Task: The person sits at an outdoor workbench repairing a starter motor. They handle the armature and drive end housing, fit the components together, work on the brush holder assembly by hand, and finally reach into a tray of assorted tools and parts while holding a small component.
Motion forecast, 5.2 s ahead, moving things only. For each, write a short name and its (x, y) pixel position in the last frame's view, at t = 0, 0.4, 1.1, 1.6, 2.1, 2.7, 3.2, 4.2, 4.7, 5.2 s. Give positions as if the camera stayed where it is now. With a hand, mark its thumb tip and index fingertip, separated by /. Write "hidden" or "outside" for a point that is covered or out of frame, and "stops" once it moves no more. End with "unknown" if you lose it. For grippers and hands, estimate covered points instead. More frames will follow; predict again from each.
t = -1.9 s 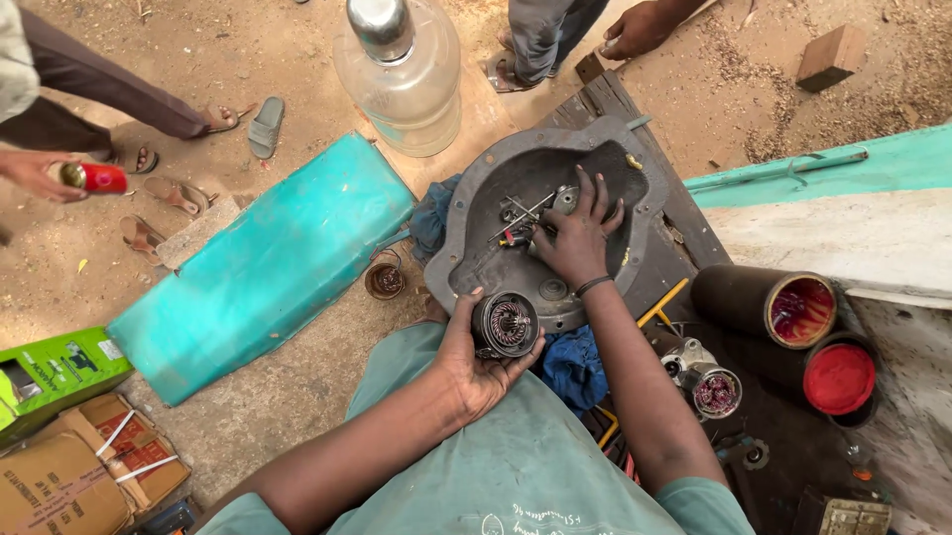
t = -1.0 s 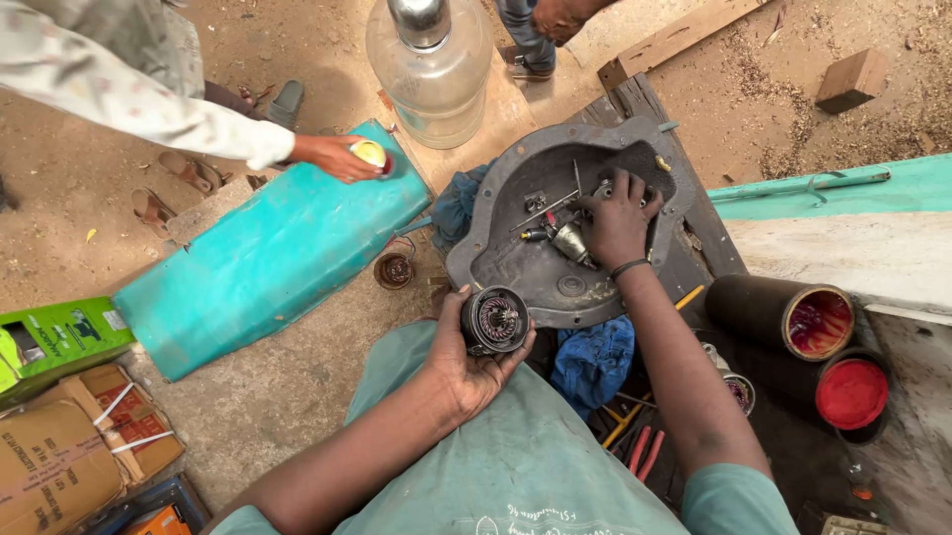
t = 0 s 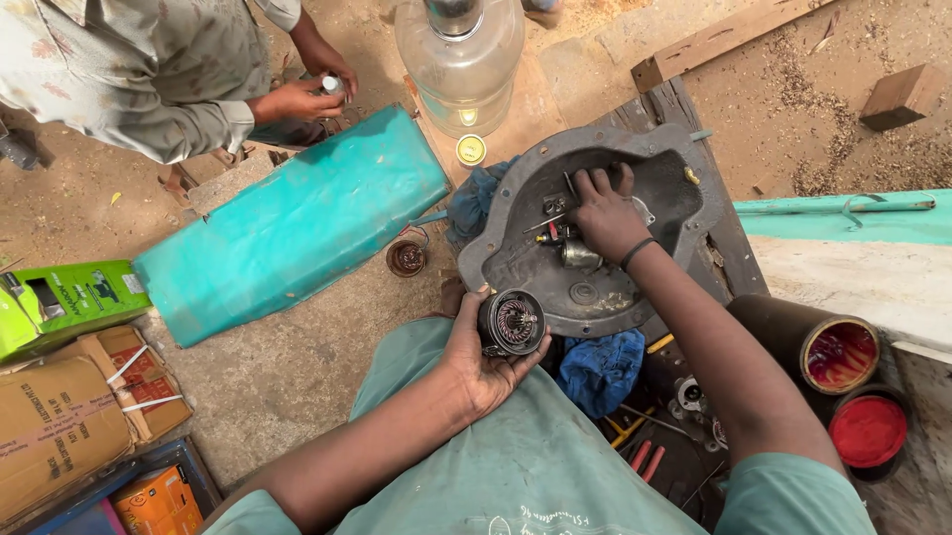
black cylindrical motor casing: (510, 322) (497, 317) (493, 357) (534, 453) (589, 506) (616, 532) (620, 534) (621, 526) (658, 504) (760, 489)
armature with copper commutator: (516, 320) (503, 314) (499, 356) (542, 459) (597, 513) outside outside outside (665, 513) (756, 490)
left hand: (482, 285)/(524, 307) (467, 284)/(511, 302) (465, 319)/(510, 344) (526, 402)/(558, 437) (587, 460)/(609, 485) (617, 494)/(632, 510) (624, 499)/(634, 515) (630, 490)/(635, 503) (682, 473)/(674, 471) (818, 510)/(781, 447)
right hand: (583, 220)/(576, 224) (589, 224)/(580, 224) (572, 321)/(578, 309) (561, 503)/(572, 501) outside outside outside outside outside outside/(795, 497)

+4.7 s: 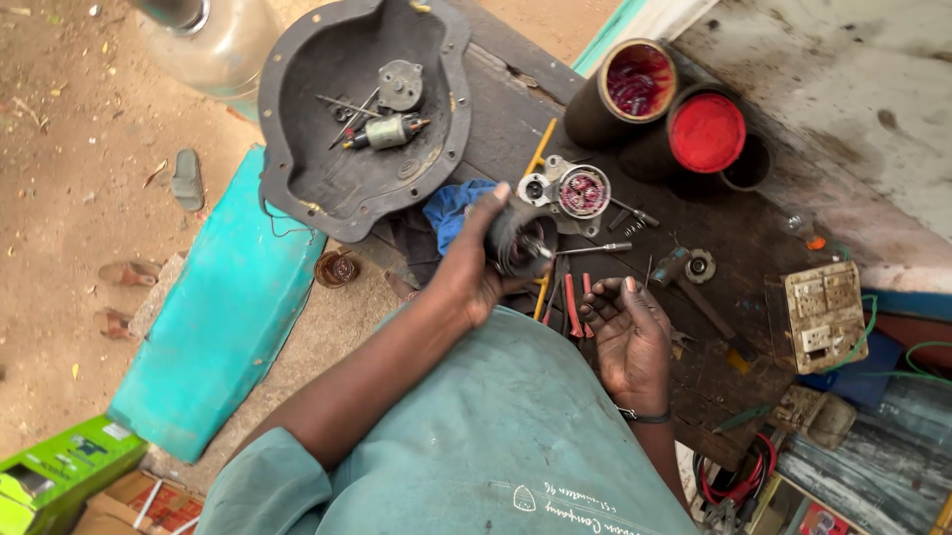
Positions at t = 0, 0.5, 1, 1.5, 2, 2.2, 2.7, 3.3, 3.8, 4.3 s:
black cylindrical motor casing: (521, 241) (587, 169) (612, 199) (645, 222) (638, 238) (625, 226) (635, 189) (598, 185) (586, 184) (583, 181)
armature with copper commutator: (531, 244) (586, 172) (609, 199) (616, 237) (623, 243) (620, 229) (672, 175) (632, 171) (616, 171) (614, 167)
silver drive end housing: (570, 193) (570, 193) (570, 193) (570, 193) (570, 193) (570, 193) (570, 193) (547, 200) stops
left hand: (501, 190)/(528, 212) (610, 136)/(598, 134) (654, 167)/(593, 167) (680, 147)/(616, 154) (688, 209)/(653, 201) (672, 208)/(633, 193) (555, 193)/(544, 164) (577, 238)/(530, 155) (579, 224)/(535, 148) (580, 219)/(531, 143)
right hand: (631, 281)/(611, 285) (653, 189)/(638, 166) (647, 216)/(609, 180) (684, 243)/(631, 183) (702, 243)/(619, 197) (669, 223)/(642, 190) (637, 186)/(643, 163) (586, 193)/(618, 155) (568, 199)/(607, 144) (566, 194)/(604, 141)

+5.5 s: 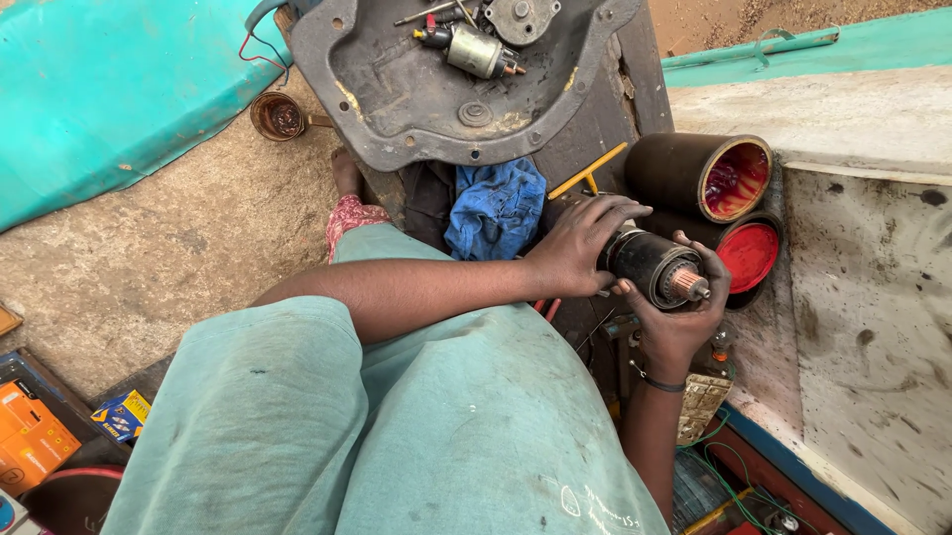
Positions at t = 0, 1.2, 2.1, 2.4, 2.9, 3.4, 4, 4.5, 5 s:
armature with copper commutator: (683, 281) (680, 282) (673, 281) (673, 283) (666, 285) (658, 286) (669, 291) stops
silver drive end housing: (616, 245) (614, 239) (607, 245) (609, 241) (619, 238) (629, 248) (652, 254) stops
left hand: (618, 284)/(648, 209) (616, 284)/(647, 230) (612, 284)/(644, 227) (609, 287)/(643, 228) (602, 282)/(642, 231) (597, 283)/(644, 235) (627, 308)/(674, 248) stops
right hand: (618, 280)/(696, 245) (616, 282)/(695, 246) (614, 288)/(687, 245) (613, 287)/(684, 246) (607, 287)/(679, 247) (611, 289)/(679, 252) (663, 302)/(691, 279) (667, 302)/(691, 286) (691, 315)/(707, 292)

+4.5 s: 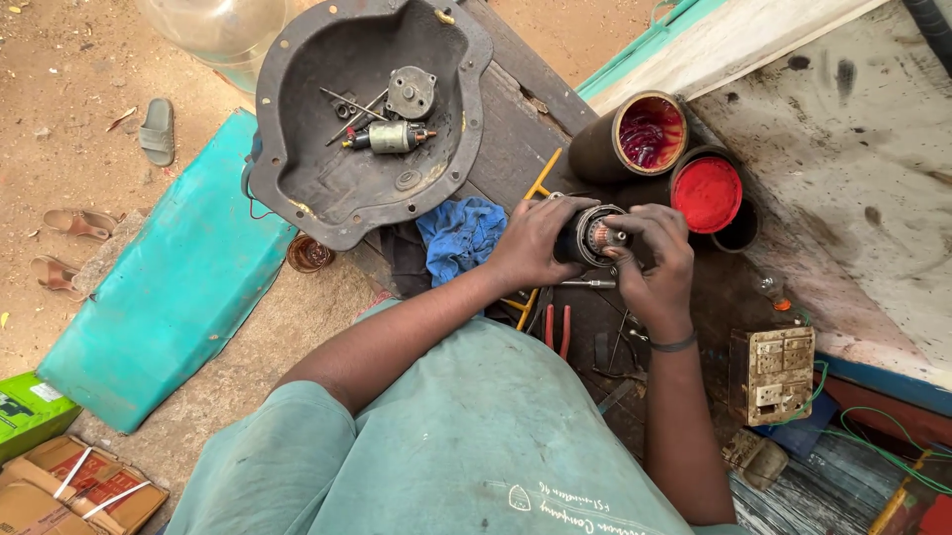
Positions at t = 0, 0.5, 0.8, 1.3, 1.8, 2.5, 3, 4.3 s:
silver drive end housing: (555, 208) (555, 210) (552, 209) (541, 210) (532, 212) hidden hidden hidden
right hand: (608, 246)/(612, 222) (624, 246)/(620, 219) (617, 248)/(617, 237) (596, 252)/(623, 238) (588, 234)/(617, 234) (593, 238)/(629, 231) (586, 229)/(620, 232) (585, 228)/(609, 231)

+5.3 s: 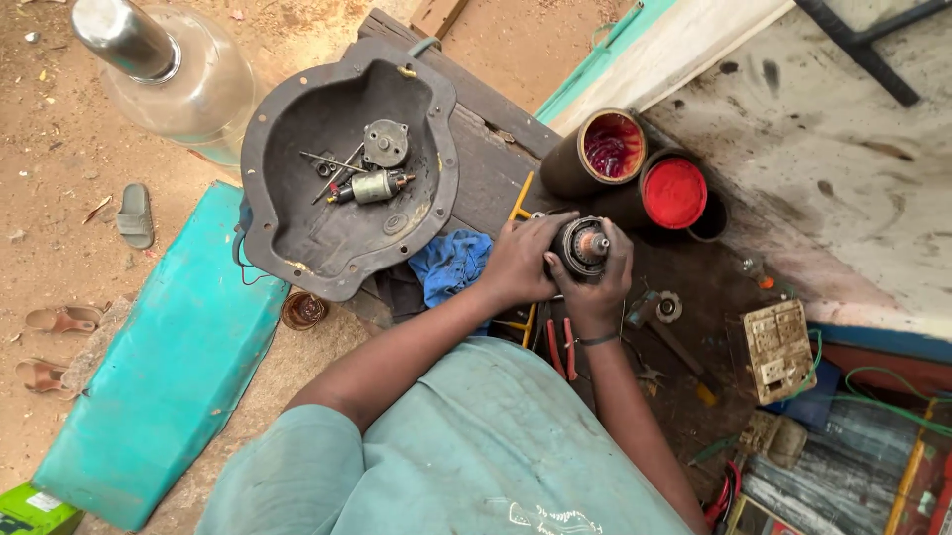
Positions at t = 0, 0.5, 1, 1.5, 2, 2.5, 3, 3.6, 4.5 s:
black cylindrical motor casing: (580, 247) (584, 246) (573, 248) (555, 247) (554, 245) (552, 242) (555, 241) (567, 244) (633, 229)
armature with copper commutator: (592, 245) (592, 246) (588, 245) (573, 243) (572, 241) (573, 239) (575, 241) (582, 246) (567, 243)
silver drive end housing: (531, 223) (545, 222) (537, 222) (514, 222) (510, 218) (508, 218) (513, 221) (521, 220) (529, 230)
right hand: (544, 255)/(610, 219) (550, 256)/(601, 225) (574, 266)/(597, 225) (577, 250)/(577, 231) (574, 247)/(577, 225) (575, 247)/(575, 227) (551, 269)/(574, 224) (544, 263)/(587, 230) (613, 249)/(671, 221)

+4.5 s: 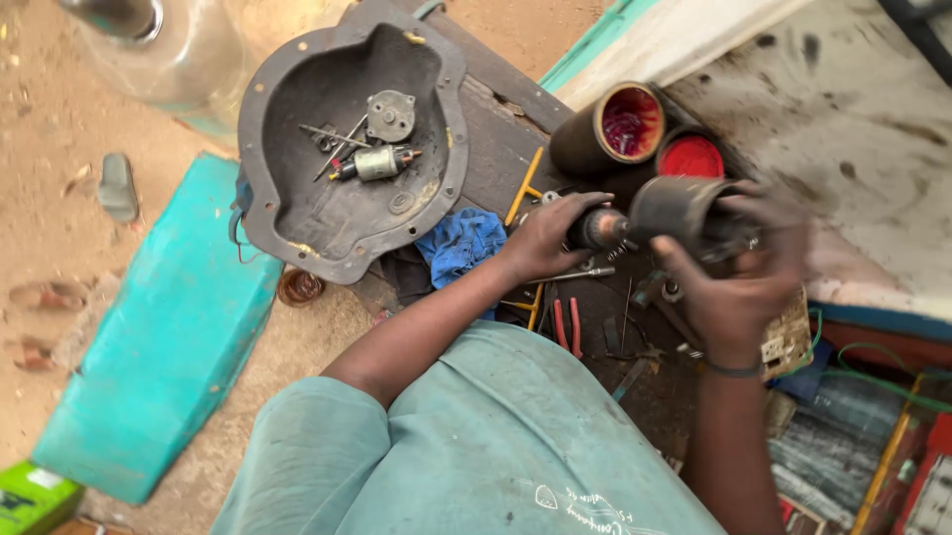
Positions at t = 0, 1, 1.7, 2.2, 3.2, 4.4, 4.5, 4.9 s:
black cylindrical motor casing: (684, 220) (616, 288) hidden hidden (716, 391) stops
armature with copper commutator: (598, 229) (603, 214) (636, 221) (811, 232) outside outside outside outside
silver drive end housing: (558, 215) (593, 229) (639, 244) (801, 332) (892, 467) outside (893, 521) (873, 368)
left hand: (593, 256)/(607, 195) (585, 263)/(589, 187) (641, 269)/(647, 191) (768, 359)/(824, 244) outside outside outside outside
right hand: (658, 239)/(724, 211) (597, 298)/(631, 280) (634, 279)/(637, 246) (768, 341)/(701, 233) outside outside outside outside

